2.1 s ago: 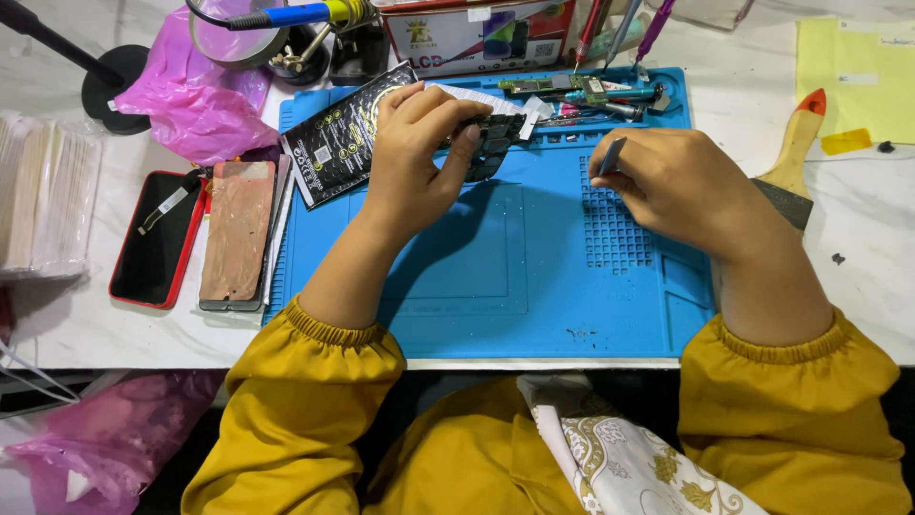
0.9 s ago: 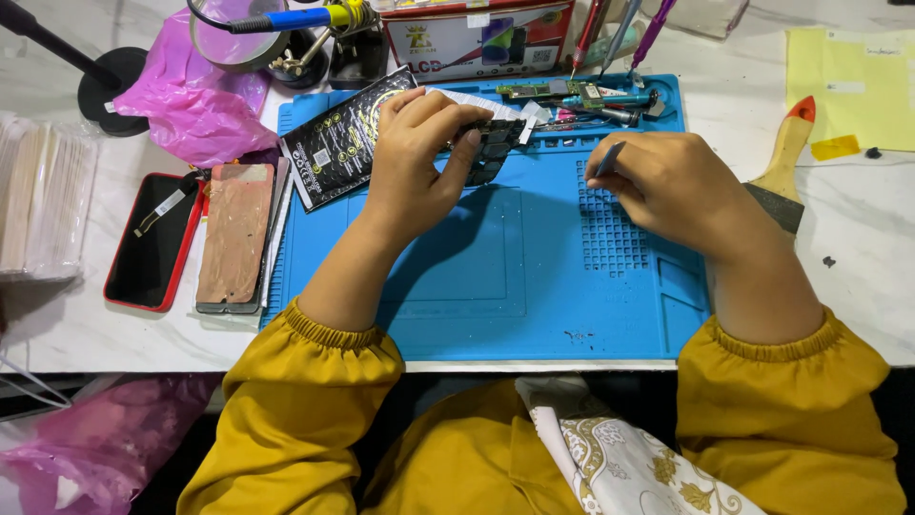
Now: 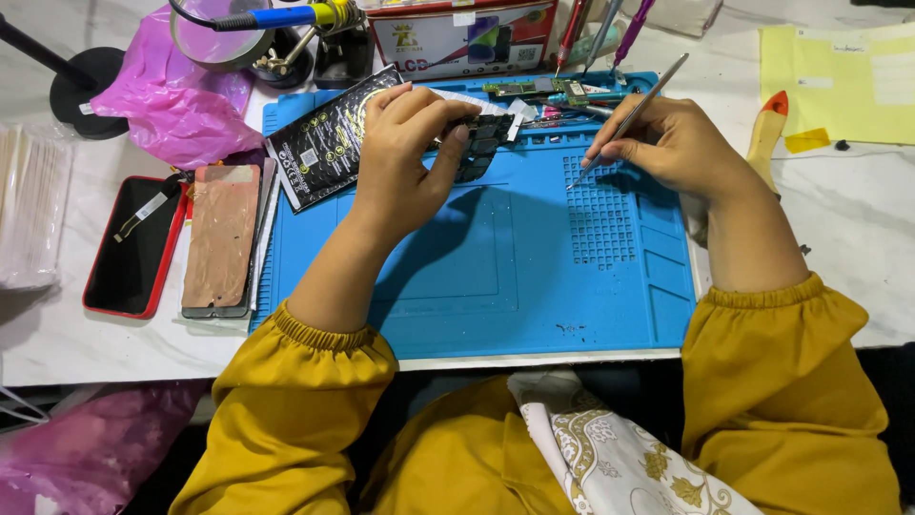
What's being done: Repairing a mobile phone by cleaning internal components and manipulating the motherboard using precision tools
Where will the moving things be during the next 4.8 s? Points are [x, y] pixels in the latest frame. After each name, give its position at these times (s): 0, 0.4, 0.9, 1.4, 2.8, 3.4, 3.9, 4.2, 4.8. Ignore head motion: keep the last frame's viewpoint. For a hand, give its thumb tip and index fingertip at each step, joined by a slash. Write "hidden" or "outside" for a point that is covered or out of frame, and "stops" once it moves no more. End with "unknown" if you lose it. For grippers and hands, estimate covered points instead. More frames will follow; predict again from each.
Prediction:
metal tweezers: [629, 120] [631, 113] [650, 97] [644, 116] [677, 67] [664, 108] [662, 115] [673, 114] [708, 82]
right hand: [600, 150]/[604, 145] [605, 136]/[610, 133] [614, 124]/[612, 123] [613, 142]/[604, 135] [632, 86]/[641, 80] [623, 140]/[620, 136] [631, 142]/[621, 150] [642, 139]/[639, 140] [664, 114]/[662, 105]

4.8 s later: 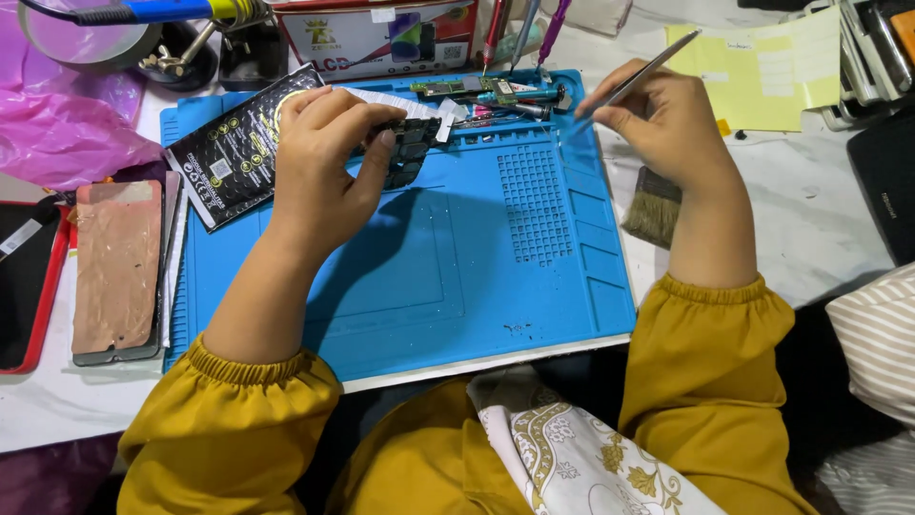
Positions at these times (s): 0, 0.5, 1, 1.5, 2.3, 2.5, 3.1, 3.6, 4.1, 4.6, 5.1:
metal tweezers: [631, 83] [612, 109] [601, 121] [597, 111] [626, 86] [626, 71] [612, 88] [614, 147] [608, 161] [582, 147] [606, 137]
right hand: [593, 113]/[591, 105] [586, 140]/[580, 145] [572, 153]/[576, 152] [572, 147]/[573, 142] [599, 97]/[608, 89] [576, 90]/[584, 79] [571, 114]/[572, 108] [588, 184]/[580, 186] [589, 193]/[581, 197] [571, 181]/[569, 193] [587, 168]/[575, 177]

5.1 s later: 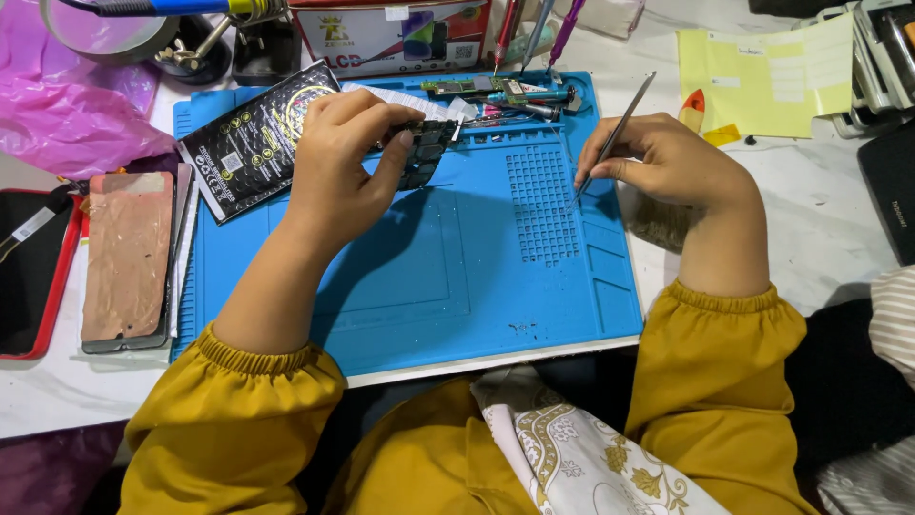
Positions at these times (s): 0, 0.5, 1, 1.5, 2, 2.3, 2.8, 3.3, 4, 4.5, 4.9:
metal tweezers: [613, 139] [607, 142] [630, 93] [616, 95] [597, 140] [614, 94] [584, 120] [573, 133] [570, 140] [582, 117] [596, 103]
right hand: [594, 169]/[582, 178] [581, 181]/[577, 183] [577, 102]/[585, 93] [572, 118]/[575, 112] [562, 173]/[558, 163] [573, 118]/[575, 105] [547, 149]/[547, 139] [537, 151]/[536, 154] [536, 159]/[538, 160] [538, 139]/[541, 139] [560, 116]/[559, 118]

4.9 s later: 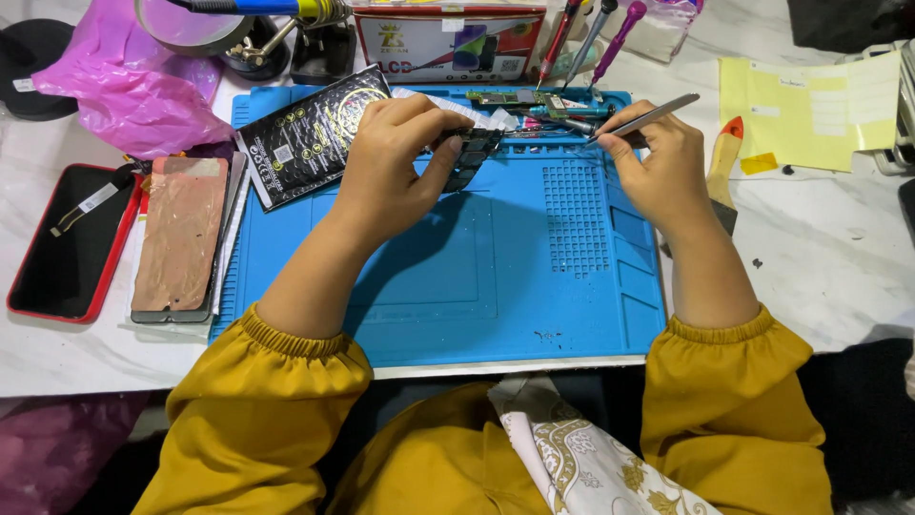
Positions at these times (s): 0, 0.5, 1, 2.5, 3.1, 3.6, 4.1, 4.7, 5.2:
metal tweezers: [639, 122] [643, 135] [627, 174] [609, 201] [615, 201] [664, 125] [652, 118] [650, 122] [653, 128]
right hand: [602, 132]/[601, 134] [604, 165]/[603, 158] [595, 207]/[588, 211] [582, 237]/[577, 243] [592, 233]/[585, 237] [608, 138]/[613, 136] [610, 129]/[615, 127] [608, 130]/[613, 133] [605, 138]/[612, 140]

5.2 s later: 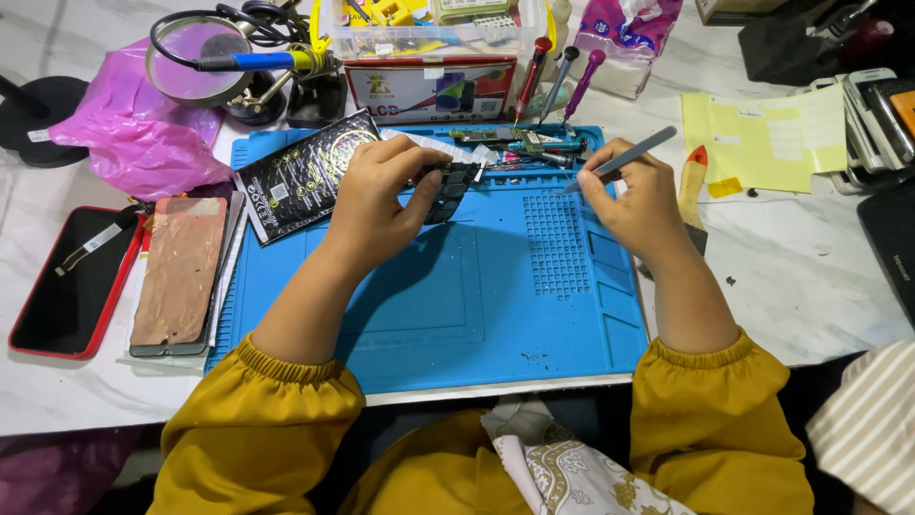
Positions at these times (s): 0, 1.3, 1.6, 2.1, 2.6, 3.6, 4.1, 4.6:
metal tweezers: [620, 160] [571, 191] [571, 189] [579, 184] [578, 185] [608, 164] [606, 171] [629, 212]
right hand: [579, 170]/[584, 172] [536, 202]/[538, 200] [534, 200]/[538, 199] [543, 194]/[547, 193] [540, 195]/[545, 193] [567, 166]/[572, 166] [568, 175]/[572, 171] [594, 244]/[585, 239]

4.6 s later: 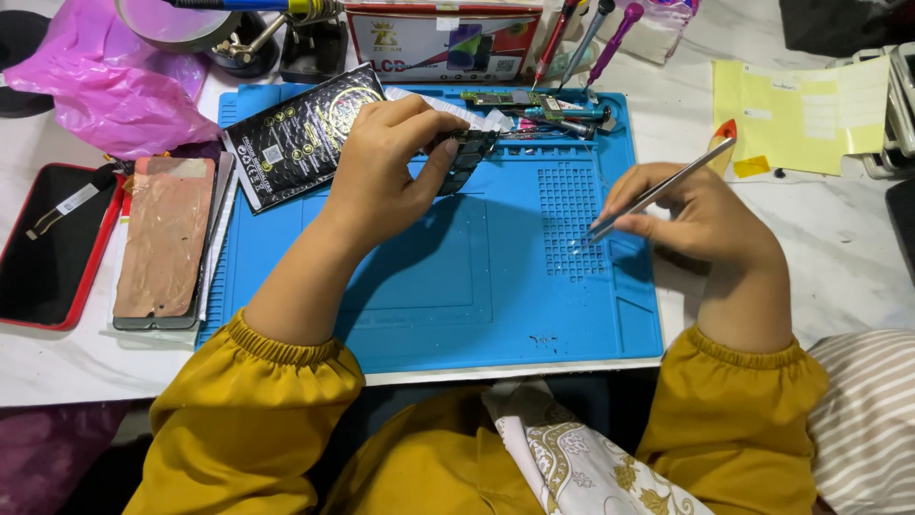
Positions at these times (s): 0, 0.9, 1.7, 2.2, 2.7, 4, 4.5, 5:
metal tweezers: [658, 190] [626, 218] [644, 155] [640, 152] [648, 157] [651, 211] [652, 213] [710, 151]
left hand: [452, 141]/[462, 135] [453, 141]/[463, 136] [450, 139]/[461, 134] [516, 212]/[508, 205] [524, 223]/[512, 220] [448, 128]/[453, 119] stops
right hand: [616, 223]/[606, 218] [590, 253]/[580, 252] [594, 162]/[598, 158] [592, 149]/[601, 151] [605, 152]/[605, 149] [624, 238]/[616, 234] [622, 239]/[617, 242] [649, 147]/[668, 145]

